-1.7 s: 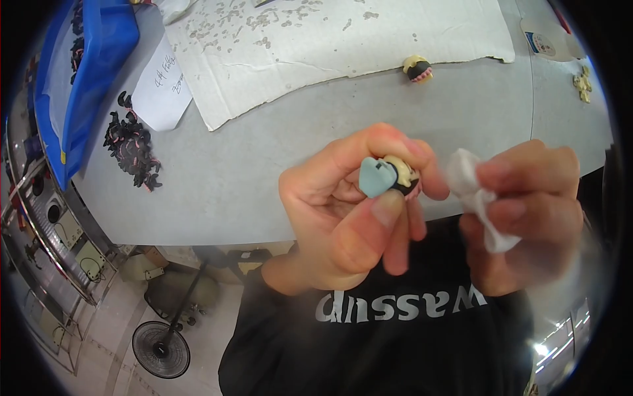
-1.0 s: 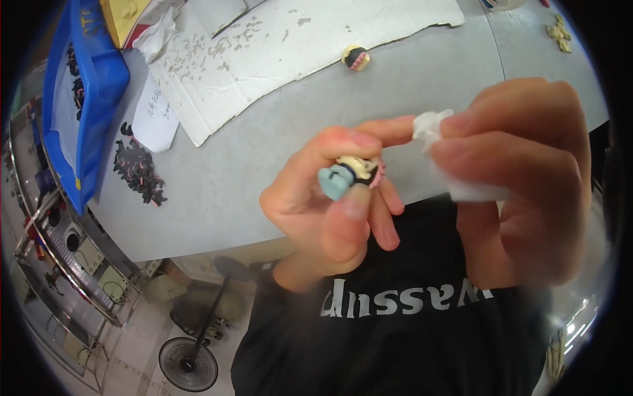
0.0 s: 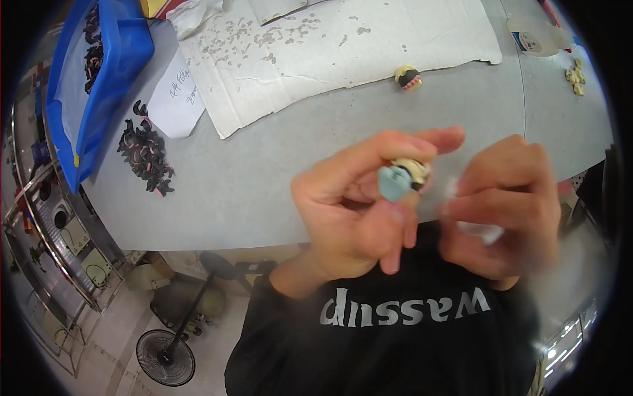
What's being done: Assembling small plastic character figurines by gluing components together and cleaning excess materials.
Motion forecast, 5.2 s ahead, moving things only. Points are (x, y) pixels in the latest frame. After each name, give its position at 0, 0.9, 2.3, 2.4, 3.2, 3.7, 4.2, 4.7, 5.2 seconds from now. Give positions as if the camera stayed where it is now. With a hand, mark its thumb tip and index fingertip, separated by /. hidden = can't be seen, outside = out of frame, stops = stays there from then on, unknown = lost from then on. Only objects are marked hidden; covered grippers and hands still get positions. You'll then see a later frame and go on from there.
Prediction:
small figurine with teal base: (403, 178) (396, 174) (376, 160) (376, 160) (373, 166) (412, 173) (449, 153) (420, 134) (402, 126)
crumpled white tissue: (469, 216) (464, 191) (437, 188) (437, 189) (435, 192) (443, 196) (486, 194) (455, 175) (450, 181)
left hand: (392, 207)/(413, 141) (400, 197)/(400, 127) (379, 186)/(380, 121) (379, 185)/(381, 122) (361, 204)/(394, 131) (423, 197)/(412, 129) (436, 170)/(448, 137) (423, 148)/(426, 123) (413, 146)/(409, 117)
right hand: (434, 219)/(469, 201) (448, 183)/(448, 161) (398, 180)/(368, 162) (401, 182)/(372, 164) (425, 208)/(410, 188) (444, 213)/(425, 190) (491, 201)/(493, 173) (462, 181)/(464, 177) (449, 197)/(458, 183)

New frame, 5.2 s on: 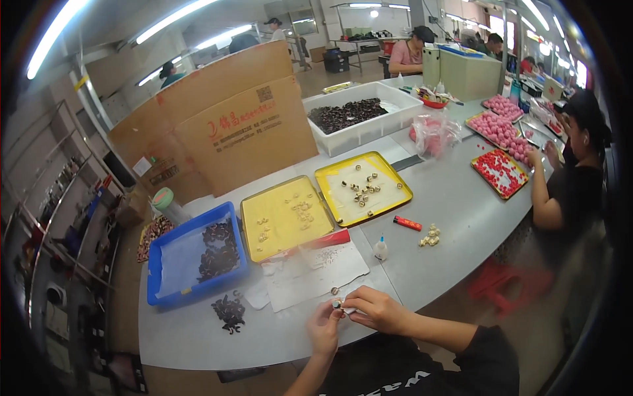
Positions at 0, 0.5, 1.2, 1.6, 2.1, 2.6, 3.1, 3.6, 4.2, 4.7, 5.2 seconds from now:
small figurine with teal base: (336, 304) (339, 303) (337, 308) (339, 308) (339, 306) (331, 307) (326, 312) (328, 313) (327, 306) (329, 302) (330, 299)
crumpled white tissue: (347, 308) (352, 307) (353, 310) (363, 300) (364, 301) (353, 309) (335, 309) (346, 288) (344, 305) stops
left hand: (341, 309)/(339, 301) (340, 309)/(339, 301) (341, 313)/(339, 301) (342, 313)/(336, 300) (343, 313)/(333, 301) (333, 314)/(328, 302) (315, 303)/(333, 304) (314, 301)/(329, 313) (317, 296)/(321, 307) (322, 293)/(328, 302) (333, 303)/(329, 290)
right hand: (354, 317)/(347, 305) (358, 315)/(354, 304) (355, 316)/(351, 307) (361, 306)/(358, 293) (361, 308)/(360, 295) (354, 313)/(344, 306) (349, 312)/(334, 300) (353, 298)/(341, 288) (341, 306)/(335, 292) (340, 304)/(332, 290) (346, 303)/(336, 289)

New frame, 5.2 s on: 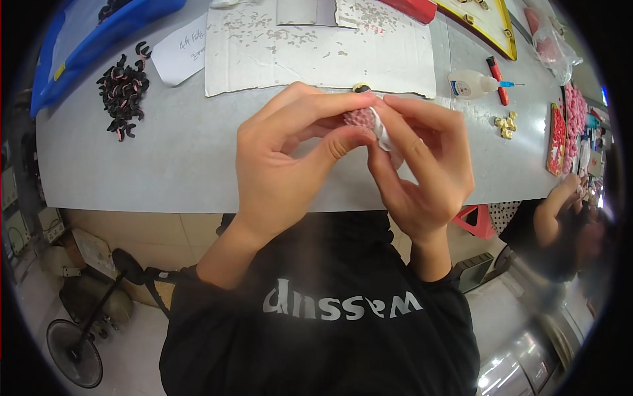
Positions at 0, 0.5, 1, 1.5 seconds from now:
small figurine with teal base: (360, 120) (357, 137) (373, 150) (371, 151)
crumpled white tissue: (386, 139) (397, 143) (412, 158) (383, 179)
left hand: (364, 136)/(365, 96) (352, 148)/(360, 117) (365, 163)/(370, 121) (353, 160)/(365, 139)
right hand: (378, 139)/(387, 107) (383, 145)/(390, 123) (410, 161)/(440, 142) (367, 187)/(389, 177)

